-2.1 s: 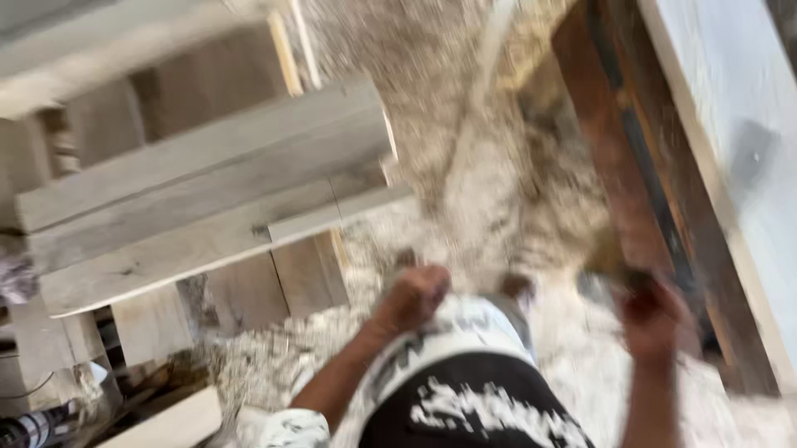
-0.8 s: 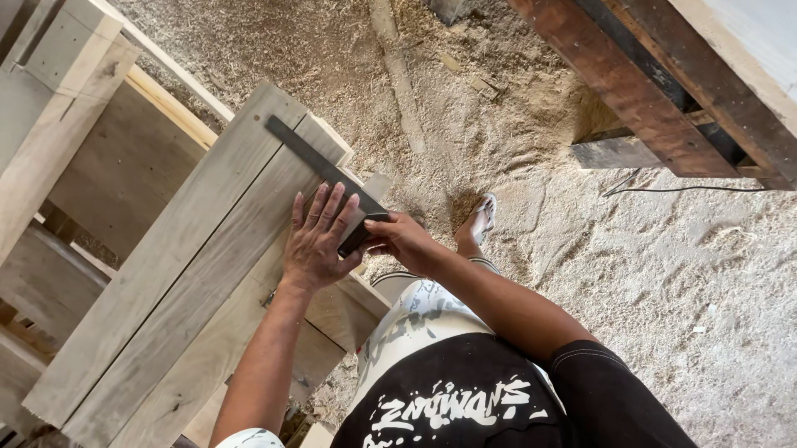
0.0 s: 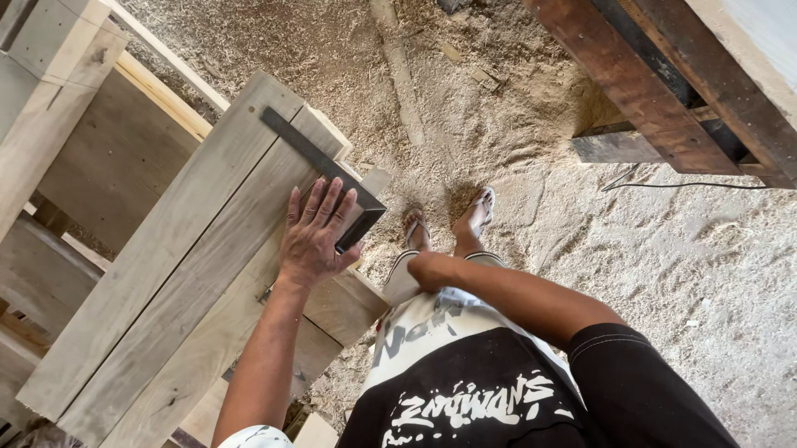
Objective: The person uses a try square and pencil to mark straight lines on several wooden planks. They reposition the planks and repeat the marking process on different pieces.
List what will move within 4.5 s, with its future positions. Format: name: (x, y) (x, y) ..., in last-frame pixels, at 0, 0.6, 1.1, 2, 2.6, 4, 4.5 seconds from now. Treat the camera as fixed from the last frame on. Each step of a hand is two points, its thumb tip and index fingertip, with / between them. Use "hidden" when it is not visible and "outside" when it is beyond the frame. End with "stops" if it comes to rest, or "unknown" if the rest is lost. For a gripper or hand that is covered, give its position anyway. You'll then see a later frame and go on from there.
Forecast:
right hand: (420, 290)/(421, 284) (388, 370)/(378, 369) (391, 361)/(394, 360) (398, 345)/(408, 346) (329, 148)/(324, 137) (344, 170)/(332, 153) (333, 143)/(330, 128)

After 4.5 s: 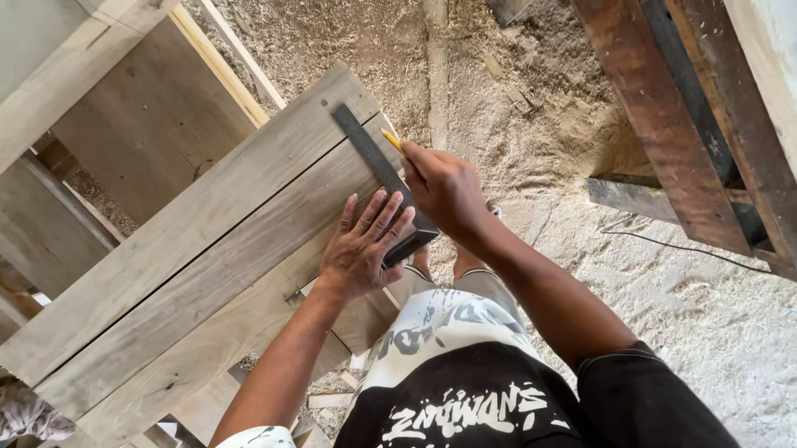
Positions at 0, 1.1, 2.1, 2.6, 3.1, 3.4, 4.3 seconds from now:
metal try square: (384, 169) (389, 170) (345, 131) (367, 141) stops
yellow pencil: (396, 143) (380, 110) (574, 192) (514, 210) (477, 203) (470, 200) (397, 157)
left hand: (400, 263)/(408, 210) (400, 261)/(409, 211) (270, 96)/(277, 96) (309, 117)/(293, 95) (311, 124)/(296, 97) (313, 123)/(301, 101) (318, 126)/(304, 102)
right hand: (404, 165)/(404, 148) (392, 122)/(396, 138) (594, 213)/(584, 198) (534, 230)/(527, 211) (492, 228)/(490, 203) (482, 221)/(481, 197) (403, 181)/(402, 159)

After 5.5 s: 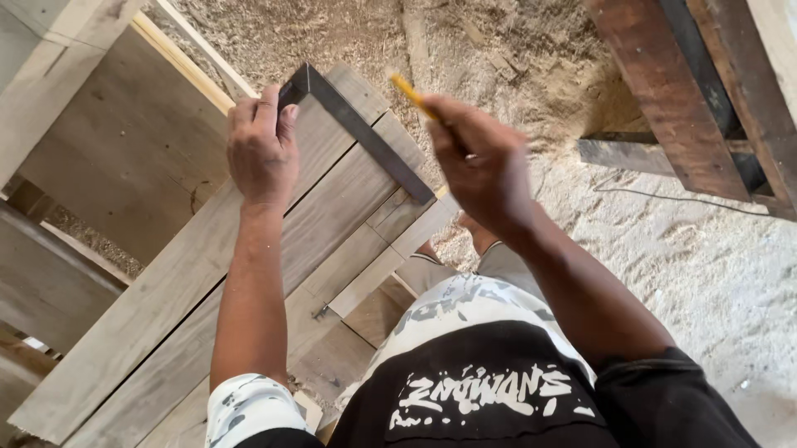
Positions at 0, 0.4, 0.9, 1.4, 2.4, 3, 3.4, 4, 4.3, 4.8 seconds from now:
metal try square: (354, 122) (144, 104) (335, 242) (353, 233) (353, 220) (354, 221) (352, 209) (345, 198) (346, 194) (354, 203)
yellow pencil: (413, 96) (568, 126) (492, 244) (471, 263) (436, 295) (415, 259) (395, 226) (351, 196) (329, 173) (374, 215)
left hand: (295, 106)/(279, 86) (117, 191)/(96, 184) (389, 298)/(371, 273) (398, 298)/(384, 281) (397, 287)/(389, 253) (398, 287)/(391, 252) (397, 286)/(392, 250) (400, 284)/(390, 245) (396, 285)/(390, 247) (397, 279)/(389, 241)
right hand: (440, 133)/(434, 113) (591, 155)/(572, 139) (498, 243)/(500, 242) (406, 279)/(407, 280) (407, 271)/(399, 274) (448, 244)/(433, 251) (390, 236)/(387, 215) (364, 215)/(358, 198) (350, 202)/(342, 184) (372, 215)/(366, 204)

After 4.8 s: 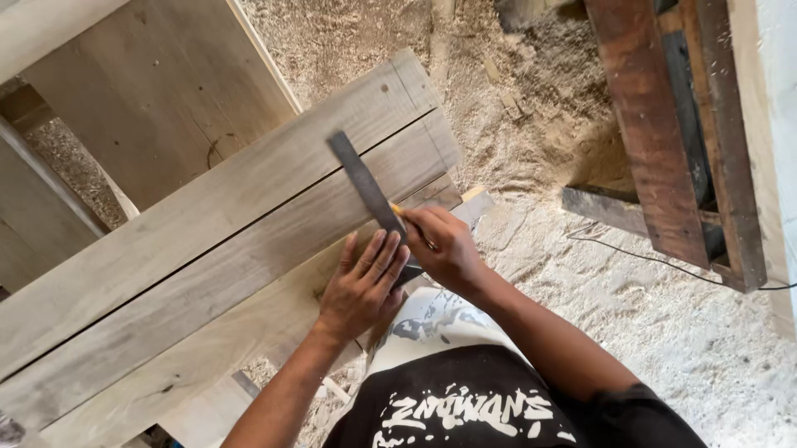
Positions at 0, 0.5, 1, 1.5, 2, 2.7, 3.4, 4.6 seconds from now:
metal try square: (374, 198) (386, 233) (337, 157) (356, 157) (355, 161) (357, 158) (341, 134) (352, 148)
yellow pencil: (402, 215) (637, 208) (604, 250) (546, 250) (527, 247) (457, 190) (348, 115) (377, 159)
left hand: (401, 282)/(402, 243) (381, 317)/(379, 286) (282, 102)/(283, 96) (310, 118)/(295, 90) (307, 118)/(298, 96) (309, 116)/(297, 98) (307, 113)/(294, 94) (307, 103)/(292, 90)
right hand: (401, 215)/(396, 203) (658, 224)/(641, 208) (623, 259)/(610, 243) (556, 258)/(544, 239) (533, 254)/(523, 235) (456, 198)/(448, 178) (359, 149)/(356, 129) (372, 159)/(367, 146)

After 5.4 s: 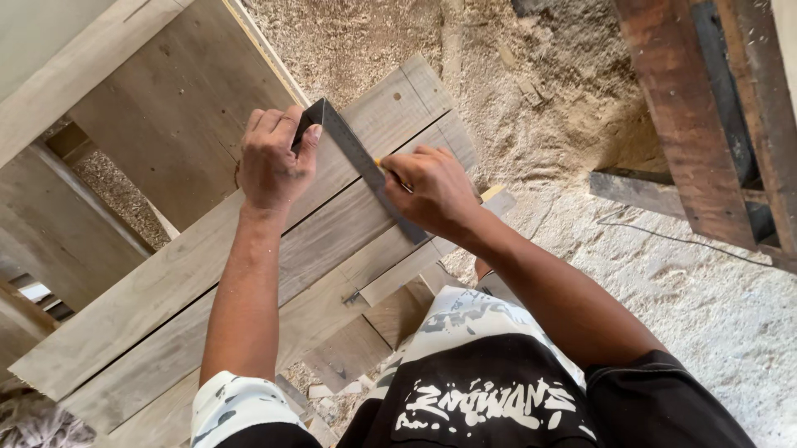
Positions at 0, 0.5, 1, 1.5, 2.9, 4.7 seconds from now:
metal try square: (361, 158) (323, 232) (451, 283) (535, 234) hidden outside
yellow pencil: (384, 168) (486, 306) (600, 443) hidden hidden hidden
wooden plank with tenon: (303, 311) (303, 311) (303, 311) (303, 311) (303, 311) (218, 328)
left hand: (316, 128)/(303, 115) (260, 239)/(253, 234) (415, 303)/(406, 302) (518, 258)/(514, 256) (375, 339)/(386, 343) (111, 412)/(111, 410)
right hand: (387, 175)/(381, 165) (484, 321)/(457, 338) outside (599, 262)/(590, 245) (543, 185)/(538, 174) (459, 205)/(470, 217)

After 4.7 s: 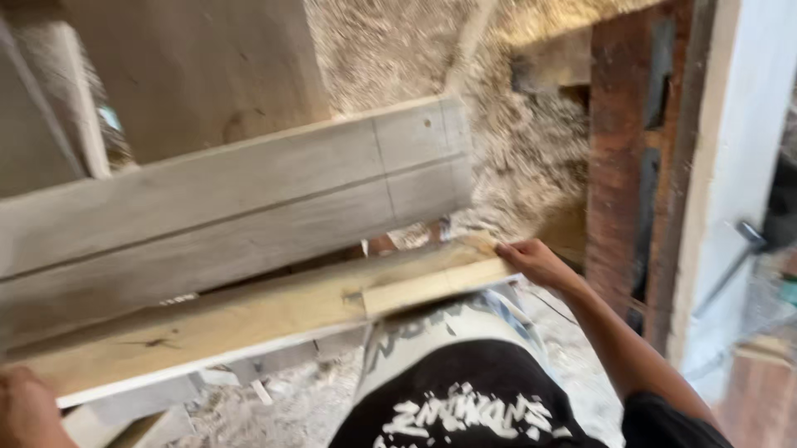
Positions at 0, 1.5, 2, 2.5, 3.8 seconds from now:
wooden plank with tenon: (261, 321) (243, 121) outside outside (222, 66)
right hand: (498, 253)/(495, 263) (575, 77)/(548, 72) outside outside (527, 176)/(528, 188)

